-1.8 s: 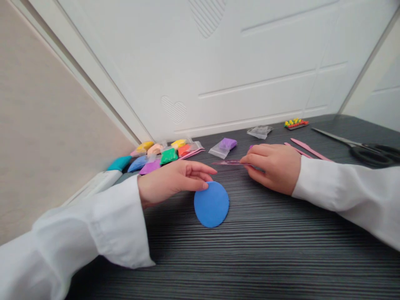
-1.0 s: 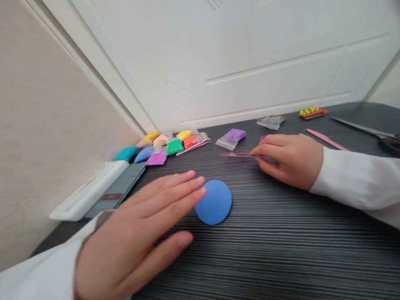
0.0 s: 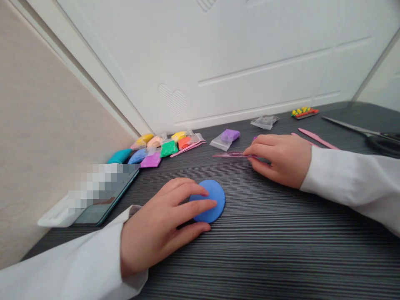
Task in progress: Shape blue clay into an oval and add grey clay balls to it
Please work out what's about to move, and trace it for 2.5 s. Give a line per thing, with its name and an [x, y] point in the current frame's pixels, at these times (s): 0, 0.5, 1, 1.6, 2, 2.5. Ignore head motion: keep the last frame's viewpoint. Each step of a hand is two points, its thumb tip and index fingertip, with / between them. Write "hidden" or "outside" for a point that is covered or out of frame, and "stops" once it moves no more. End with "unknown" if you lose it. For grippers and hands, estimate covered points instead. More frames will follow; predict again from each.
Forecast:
flat blue clay disc: [208, 202] [198, 193] [206, 187] [207, 188] [201, 189] [208, 211]
left hand: [205, 220]/[218, 207] [178, 192]/[200, 179] [208, 191]/[218, 171] [205, 185]/[210, 165] [203, 175]/[212, 156] [199, 199]/[199, 180]

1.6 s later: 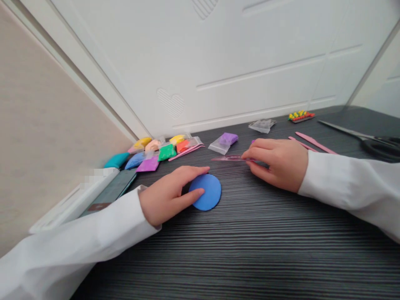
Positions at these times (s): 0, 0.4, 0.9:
flat blue clay disc: [205, 192] [199, 194] [206, 216]
left hand: [204, 189]/[209, 169] [202, 179]/[211, 160] [197, 204]/[198, 184]

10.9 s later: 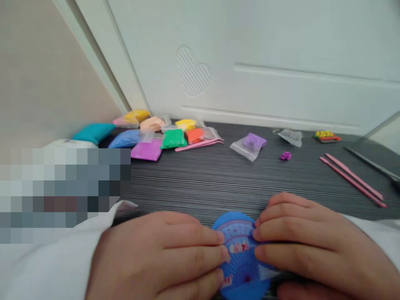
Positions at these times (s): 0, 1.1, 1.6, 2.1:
clear pink protractor: [241, 253] [238, 236] [237, 232] [242, 229]
right hand: [276, 298]/[259, 266] [284, 279]/[247, 236] [280, 252]/[251, 233] [295, 254]/[265, 239]

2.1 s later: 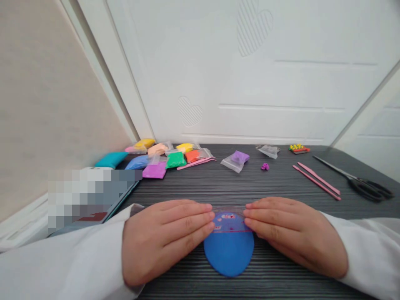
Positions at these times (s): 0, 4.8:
left hand: [196, 238]/[216, 231] [187, 237]/[215, 233]
right hand: [265, 235]/[245, 227] [264, 236]/[251, 240]

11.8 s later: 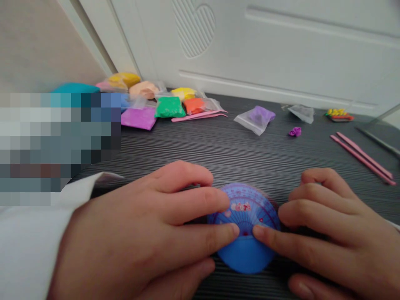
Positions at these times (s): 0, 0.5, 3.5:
clear pink protractor: [244, 212] [242, 213] [250, 205]
left hand: [215, 246]/[241, 240] [206, 220]/[231, 228] [202, 242]/[234, 247]
right hand: [286, 279]/[255, 240] [293, 241]/[263, 222] [320, 240]/[284, 225]

